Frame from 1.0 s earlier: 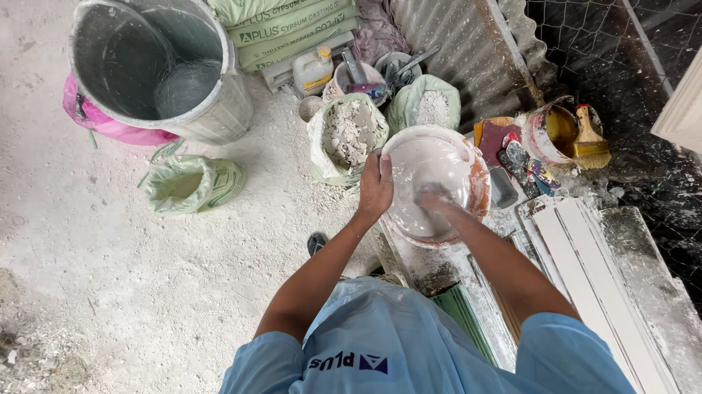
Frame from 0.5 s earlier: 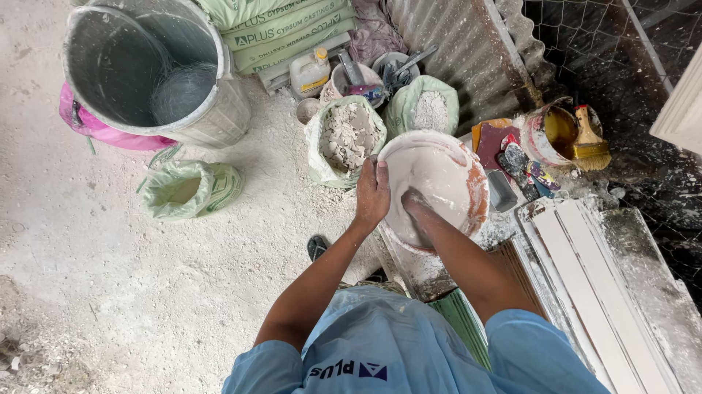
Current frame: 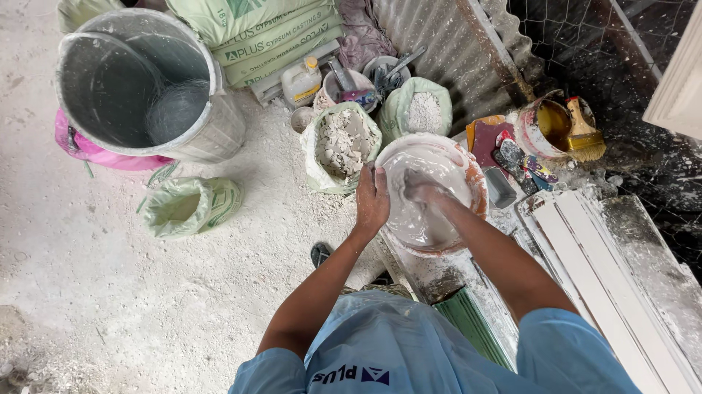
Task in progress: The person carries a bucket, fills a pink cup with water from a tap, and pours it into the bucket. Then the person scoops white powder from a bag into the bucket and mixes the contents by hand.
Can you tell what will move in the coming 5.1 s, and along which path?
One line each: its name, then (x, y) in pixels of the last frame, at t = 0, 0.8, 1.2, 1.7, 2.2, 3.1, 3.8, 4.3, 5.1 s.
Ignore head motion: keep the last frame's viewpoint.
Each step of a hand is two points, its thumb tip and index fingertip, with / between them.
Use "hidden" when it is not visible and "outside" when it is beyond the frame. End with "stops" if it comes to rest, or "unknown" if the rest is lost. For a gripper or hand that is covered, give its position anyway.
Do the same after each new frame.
left hand: (379, 168)/(377, 164) (382, 175)/(377, 168) (383, 178)/(377, 170) (384, 178)/(376, 170) (384, 179)/(374, 171) stops
right hand: (395, 181)/(393, 189) (406, 190)/(400, 198) (405, 203)/(398, 210) (402, 197)/(398, 204) (393, 207)/(399, 214) (386, 209)/(390, 215) (398, 214)/(404, 221) (388, 205)/(396, 211) (404, 221)/(413, 227)

